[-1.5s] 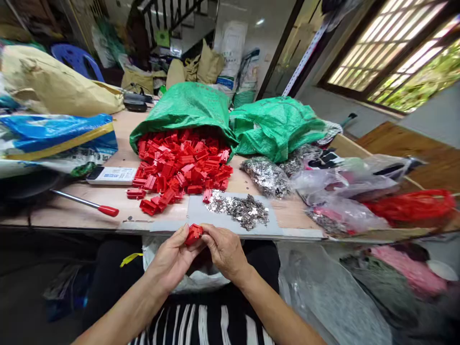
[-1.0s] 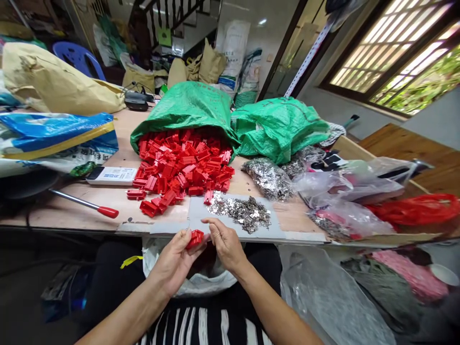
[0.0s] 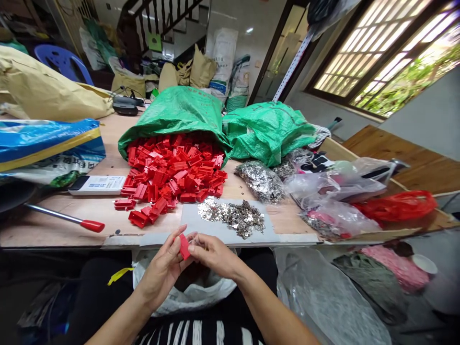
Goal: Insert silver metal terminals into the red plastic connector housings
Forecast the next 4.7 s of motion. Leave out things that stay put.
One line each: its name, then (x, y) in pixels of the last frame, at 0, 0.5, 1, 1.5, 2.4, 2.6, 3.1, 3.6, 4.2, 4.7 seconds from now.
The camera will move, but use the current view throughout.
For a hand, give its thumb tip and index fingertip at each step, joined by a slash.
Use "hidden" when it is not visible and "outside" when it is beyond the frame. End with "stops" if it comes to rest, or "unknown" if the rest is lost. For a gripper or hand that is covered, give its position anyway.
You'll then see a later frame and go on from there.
red plastic connector housing: (184, 246) (177, 258) (188, 255) (187, 254) (189, 254) (194, 253) (199, 252) (205, 241) (206, 242) (206, 246)
left hand: (179, 237)/(185, 227) (187, 244)/(186, 239) (190, 250)/(191, 236) (188, 249)/(189, 237) (190, 245)/(190, 233) (195, 244)/(195, 237) (201, 243)/(200, 236) (209, 229)/(207, 226) (209, 231)/(203, 232) (208, 234)/(202, 235)
right hand: (189, 247)/(192, 255) (233, 224)/(231, 222) (230, 220)/(229, 221) (222, 228)/(220, 224) (219, 221)/(217, 220) (219, 219)/(218, 220) (217, 222)/(214, 224) (208, 224)/(207, 227) (210, 226)/(207, 226) (209, 229)/(205, 229)

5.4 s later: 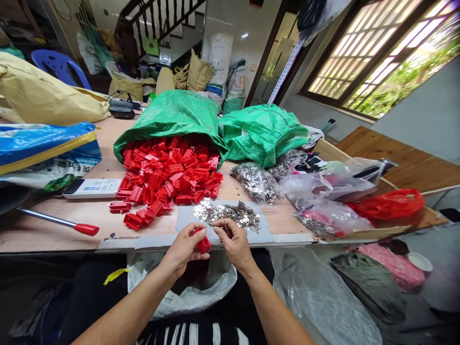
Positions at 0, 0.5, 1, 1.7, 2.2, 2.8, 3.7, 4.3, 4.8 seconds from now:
red plastic connector housing: (202, 241) (191, 237) (187, 241) (191, 258) (191, 257) (192, 255) (194, 266) (191, 267) (179, 246)
small yellow-handled screwdriver: hidden hidden hidden hidden (211, 239) (210, 239) (212, 254) (211, 256) hidden
silver metal terminal: (213, 226) (212, 230) (201, 240) (198, 244) hidden hidden hidden hidden hidden
left hand: (210, 228)/(206, 230) (194, 232)/(193, 222) (184, 237)/(189, 221) (191, 238)/(201, 248) (191, 238)/(202, 241) (191, 234)/(201, 232) (197, 272)/(202, 257) (193, 276)/(195, 258) (179, 249)/(178, 229)
right hand: (215, 227)/(214, 227) (217, 233)/(215, 233) (207, 244)/(203, 244) (205, 248)/(197, 250) (205, 242)/(198, 243) (200, 246)/(206, 242) (200, 262)/(204, 255) (199, 270)/(201, 257) (201, 218)/(201, 216)

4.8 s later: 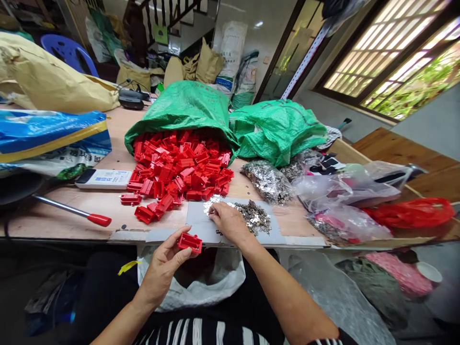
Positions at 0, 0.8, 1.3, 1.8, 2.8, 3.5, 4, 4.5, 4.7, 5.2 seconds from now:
red plastic connector housing: (190, 243) (191, 235) (192, 231) (186, 230) (188, 232) (188, 231) (188, 231) (188, 232) (188, 231) (188, 243)
small yellow-handled screwdriver: hidden hidden hidden (204, 232) (198, 238) (197, 237) (197, 239) (196, 239) (196, 237) (205, 247)
silver metal terminal: hidden (208, 215) (201, 238) hidden hidden hidden hidden hidden hidden hidden
left hand: (192, 246)/(189, 226) (192, 235)/(189, 219) (191, 231)/(192, 214) (192, 239)/(190, 224) (192, 239)/(196, 223) (191, 239)/(195, 223) (191, 239)/(196, 223) (188, 237)/(195, 223) (189, 237)/(196, 223) (193, 238)/(192, 235)
right hand: (211, 215)/(211, 213) (211, 217)/(209, 216) (205, 238)/(200, 241) (208, 234)/(197, 225) (204, 240)/(196, 239) (202, 238)/(197, 238) (202, 241)/(197, 240) (202, 239)/(197, 240) (200, 238)/(196, 238) (206, 250)/(199, 232)

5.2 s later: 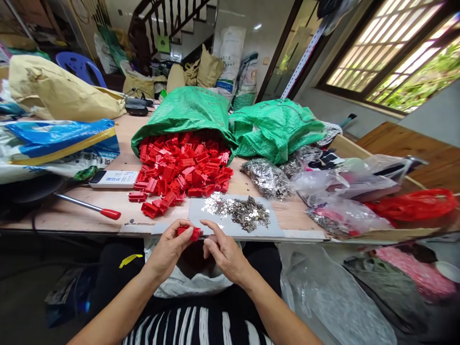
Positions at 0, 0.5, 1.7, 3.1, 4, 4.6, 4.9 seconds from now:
red plastic connector housing: (190, 233) (194, 242) hidden hidden hidden hidden hidden
red plastic connector housing: hidden hidden hidden (193, 231) (196, 248) stops
small yellow-handled screwdriver: (206, 237) hidden hidden hidden hidden (219, 234) (219, 237)
silver metal terminal: hidden hidden hidden (198, 227) (203, 239) hidden hidden
left hand: (194, 228)/(193, 226) (190, 236)/(192, 235) (178, 222)/(177, 210) (192, 229)/(194, 213) (194, 238)/(204, 231) (194, 238)/(202, 230) (196, 239)/(204, 234)
right hand: (206, 240)/(200, 224) (203, 237)/(193, 238) (221, 226)/(216, 224) (203, 230)/(202, 233) (207, 242)/(204, 247) (212, 235)/(208, 237) (205, 243)/(211, 242)

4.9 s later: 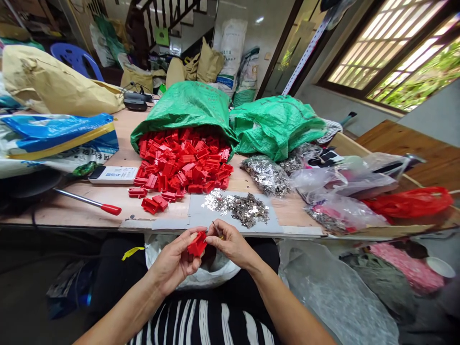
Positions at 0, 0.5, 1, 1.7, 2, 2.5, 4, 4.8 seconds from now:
red plastic connector housing: (197, 244) (204, 242) (202, 249) (196, 236) (190, 232) (190, 231) (187, 223) (191, 228)
small yellow-handled screwdriver: (219, 232) (223, 234) (220, 240) (222, 221) hidden hidden hidden hidden
silver metal terminal: hidden hidden hidden hidden hidden (207, 202) (197, 228) (199, 231)
left hand: (197, 234)/(204, 230) (203, 237)/(208, 231) (206, 255)/(210, 241) (198, 242)/(199, 229) (192, 235)/(191, 219) (191, 234)/(191, 218) (189, 222)/(190, 208) (192, 226)/(195, 213)
right hand: (205, 238)/(211, 237) (209, 238)/(216, 236) (208, 247)/(210, 237) (208, 226)/(208, 219) (205, 206)/(203, 204) (209, 202)/(207, 200) (198, 228)/(197, 231) (202, 237)/(199, 233)

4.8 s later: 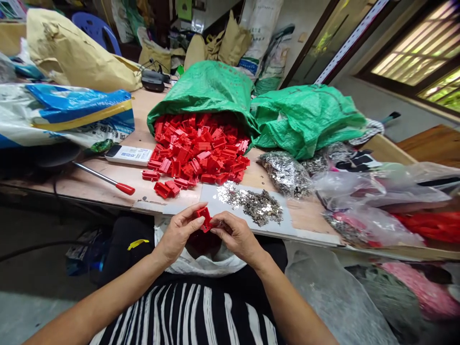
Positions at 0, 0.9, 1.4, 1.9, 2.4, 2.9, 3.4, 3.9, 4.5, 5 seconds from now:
red plastic connector housing: (203, 218) (206, 210) (207, 211) (202, 216) (205, 227) (204, 240) hidden hidden hidden hidden
small yellow-handled screwdriver: hidden (215, 218) (214, 218) (224, 215) (226, 237) (228, 261) (231, 288) (227, 289) (222, 289) hidden
left hand: (205, 218)/(208, 204) (210, 216)/(216, 201) (207, 216)/(215, 205) (208, 221)/(209, 212) (203, 220)/(205, 220) (213, 244)/(215, 229) (185, 306)/(191, 298) (191, 245)/(190, 254) (189, 300)/(198, 295) (196, 286)/(191, 288)
right hand: (213, 230)/(211, 225) (220, 219)/(214, 218) (218, 218)/(214, 220) (225, 220)/(219, 214) (215, 232)/(207, 222) (228, 219)/(216, 218) (229, 313)/(227, 302) (240, 251)/(243, 255) (218, 304)/(215, 298) (185, 221)/(180, 214)

